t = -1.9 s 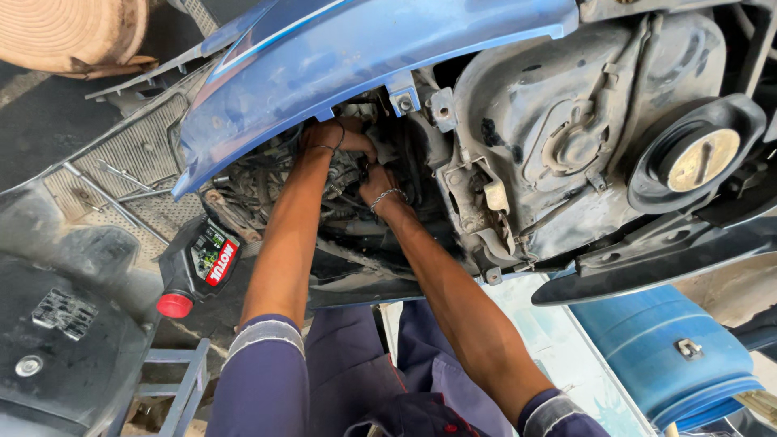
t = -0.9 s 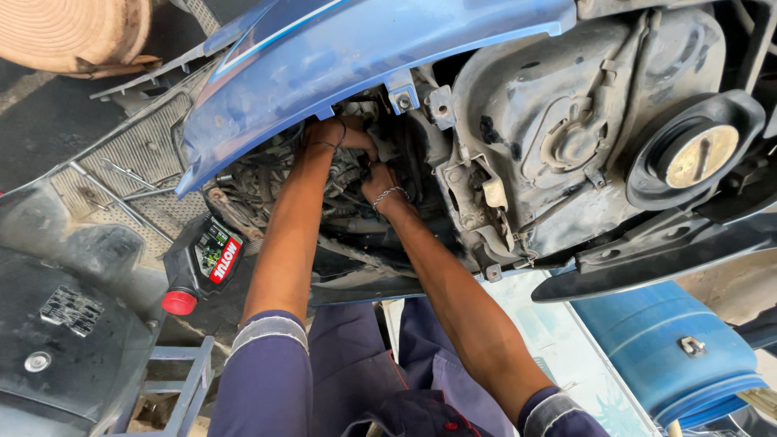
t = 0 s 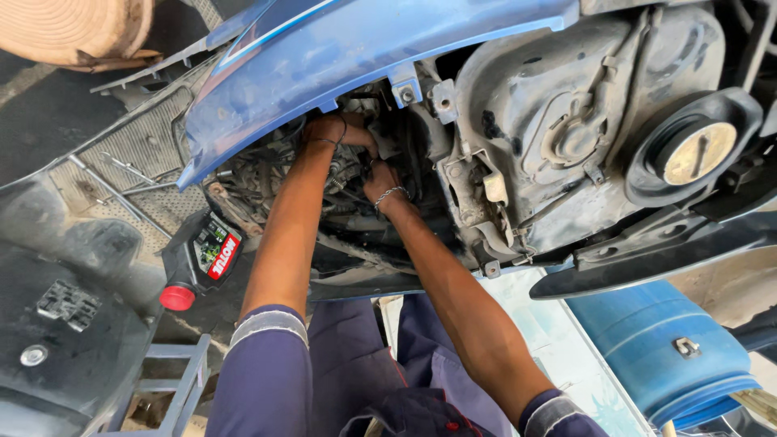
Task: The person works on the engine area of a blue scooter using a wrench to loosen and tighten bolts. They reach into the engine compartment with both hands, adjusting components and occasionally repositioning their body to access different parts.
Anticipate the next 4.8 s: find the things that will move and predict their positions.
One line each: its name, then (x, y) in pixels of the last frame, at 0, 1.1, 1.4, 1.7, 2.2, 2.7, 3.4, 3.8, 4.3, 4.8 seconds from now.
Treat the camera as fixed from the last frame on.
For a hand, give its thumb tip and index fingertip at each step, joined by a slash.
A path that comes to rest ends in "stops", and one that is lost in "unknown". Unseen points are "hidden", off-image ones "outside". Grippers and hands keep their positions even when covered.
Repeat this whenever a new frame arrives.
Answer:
small silver open-ended wrench: hidden hidden hidden hidden hidden hidden (337, 175) (398, 230) (515, 284) hidden
left hand: (379, 162)/(367, 134) (376, 159)/(366, 133) (375, 158)/(367, 125) (374, 159)/(363, 132) (380, 163)/(368, 138) (374, 160)/(368, 133) (352, 167)/(356, 162) (380, 217)/(398, 216) (413, 233)/(413, 228) (374, 170)/(370, 172)
right hand: (365, 168)/(363, 163) (366, 168)/(363, 161) (365, 163)/(364, 164) (365, 162)/(362, 158) (368, 168)/(365, 158) (364, 167)/(358, 161) (395, 215)/(398, 210) (414, 267)/(402, 246) (505, 295)/(503, 278) outside

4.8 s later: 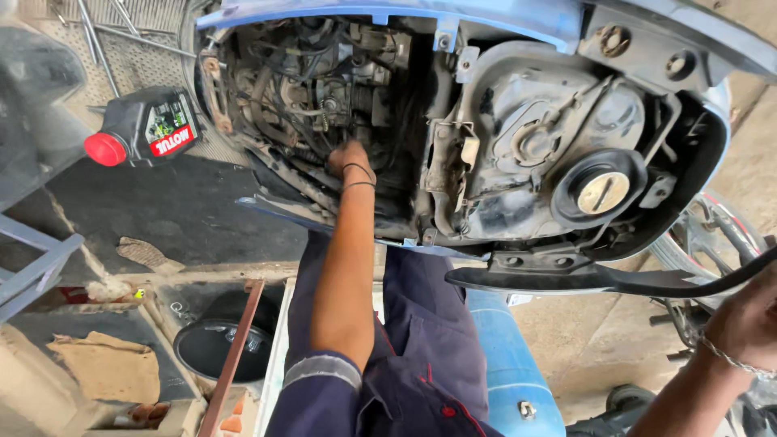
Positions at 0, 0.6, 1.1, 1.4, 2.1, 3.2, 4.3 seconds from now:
small silver open-ended wrench: hidden hidden outside outside outside outside (379, 220)
left hand: (354, 138)/(349, 139) (366, 134)/(353, 128) (369, 138)/(349, 117) (377, 145)/(348, 119) (367, 138)/(349, 119) (367, 173)/(365, 165) (378, 228)/(387, 214)
right hand: outside/(768, 269) outside/(743, 282) outside/(767, 285) outside/(772, 291) outside outside (393, 246)/(395, 235)

